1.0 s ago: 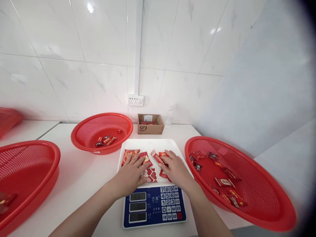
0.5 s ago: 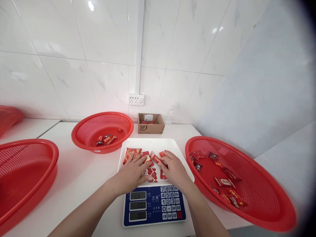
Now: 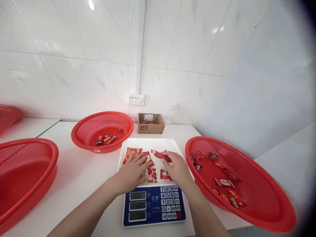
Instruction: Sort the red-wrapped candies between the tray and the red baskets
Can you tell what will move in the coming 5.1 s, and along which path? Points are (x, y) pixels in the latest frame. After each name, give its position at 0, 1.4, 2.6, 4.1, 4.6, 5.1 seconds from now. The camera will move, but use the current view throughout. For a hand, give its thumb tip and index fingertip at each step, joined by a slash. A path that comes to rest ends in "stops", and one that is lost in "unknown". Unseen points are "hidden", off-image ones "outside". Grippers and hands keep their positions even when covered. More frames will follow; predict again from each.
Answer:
white packet with red hearts: (151, 175) (151, 175) (154, 174) (150, 168) (150, 168) (151, 164)
left hand: (153, 178)/(153, 164) (147, 175)/(148, 160) (155, 193)/(160, 175) (138, 177)/(143, 168) (144, 181)/(149, 174) (146, 169)/(149, 165)
right hand: (164, 158)/(161, 155) (155, 169)/(154, 157) (166, 172)/(160, 168) unknown

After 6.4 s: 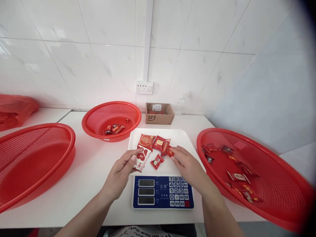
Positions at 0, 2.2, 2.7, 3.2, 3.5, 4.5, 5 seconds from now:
white packet with red hearts: (141, 159) hidden hidden hidden (235, 179) (229, 174) (228, 175)
large red packet with gold circle: (147, 142) (147, 142) (147, 142) (147, 142) (147, 142) (149, 141) (118, 125)
red plastic basket with sticker: (112, 121) (108, 124) (54, 120) (29, 127) (42, 125) stops
red plastic basket: (31, 162) (31, 162) (55, 178) (90, 144) (90, 138) (96, 129) (96, 129)
left hand: (136, 154)/(142, 151) (79, 143)/(88, 138) (73, 134)/(65, 135) (81, 126)/(79, 119) (116, 162)/(122, 143) (151, 146)/(152, 135) (122, 126)/(120, 120)

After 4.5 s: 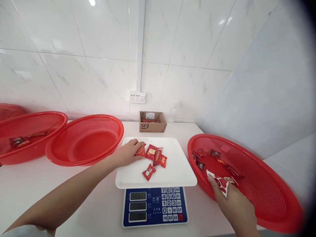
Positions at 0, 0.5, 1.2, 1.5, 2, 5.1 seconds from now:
large red packet with gold circle: (141, 151) (109, 135) (108, 147) (108, 147) (108, 147) hidden
small red candy with white label: (149, 172) (149, 172) (134, 153) (120, 152) (92, 150) hidden
left hand: (144, 155)/(145, 144) (114, 135)/(112, 130) (134, 154)/(137, 153) (107, 136)/(107, 133) (166, 171)/(168, 154) (101, 139)/(104, 134)

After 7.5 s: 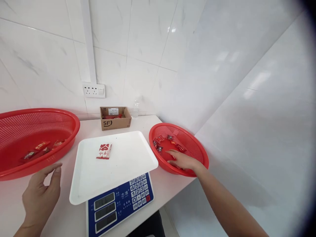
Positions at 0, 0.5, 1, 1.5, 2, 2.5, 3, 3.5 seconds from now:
red packet with round logo: hidden hidden hidden (135, 141) (114, 156) stops
red and black candy: hidden hidden hidden (144, 141) (135, 141) (135, 143) (121, 162) (118, 170)
small red and black candy: hidden hidden hidden (139, 151) (126, 151) (129, 153) stops
orange-red candy with gold lettering: hidden hidden hidden (146, 152) (135, 153) (137, 157) (130, 175) hidden
right hand: (168, 159)/(166, 150) (152, 147)/(152, 142) unknown

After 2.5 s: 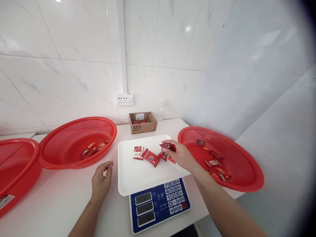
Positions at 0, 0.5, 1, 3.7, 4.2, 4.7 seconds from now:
red packet with round logo: (151, 157) (151, 157) (150, 156) (152, 150) stops
red and black candy: (168, 146) (156, 163) (155, 170) stops
orange-red candy with gold lettering: (171, 159) (167, 177) hidden hidden hidden (192, 181)
left hand: (112, 165)/(112, 163) (111, 165)/(111, 163) (111, 165)/(111, 163) (110, 165)/(110, 162) (109, 165)/(109, 162) (131, 171)/(134, 167)
right hand: (164, 148)/(162, 143) (156, 163)/(155, 159) (153, 157)/(151, 155) unknown

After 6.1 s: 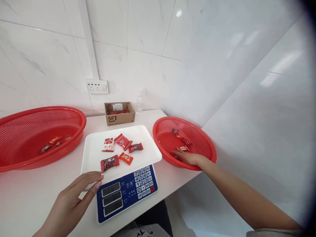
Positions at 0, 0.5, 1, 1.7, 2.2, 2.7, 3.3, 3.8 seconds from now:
red and black candy: (110, 163) (110, 163) (110, 163) (110, 163) (103, 166) (105, 161) hidden hidden
small red and black candy: (136, 147) (136, 147) (136, 147) (136, 147) (136, 147) (132, 147) (129, 152) (130, 152)
red candy with gold print: hidden hidden (184, 150) (128, 150) (127, 151) (119, 156) (114, 153) (119, 155)
left hand: (98, 186)/(101, 179) (93, 188)/(95, 181) (94, 189)/(95, 182) (97, 187)/(103, 182) (110, 184)/(115, 174) (121, 184)/(126, 165) (122, 169)/(121, 152) (122, 164)/(121, 146)
right hand: (179, 160)/(173, 156) (182, 147)/(180, 147) (181, 149)/(182, 149) (127, 152)/(120, 149) (128, 159)/(122, 155) (134, 153)/(129, 148) (130, 146)/(120, 141) (135, 160)/(128, 149)

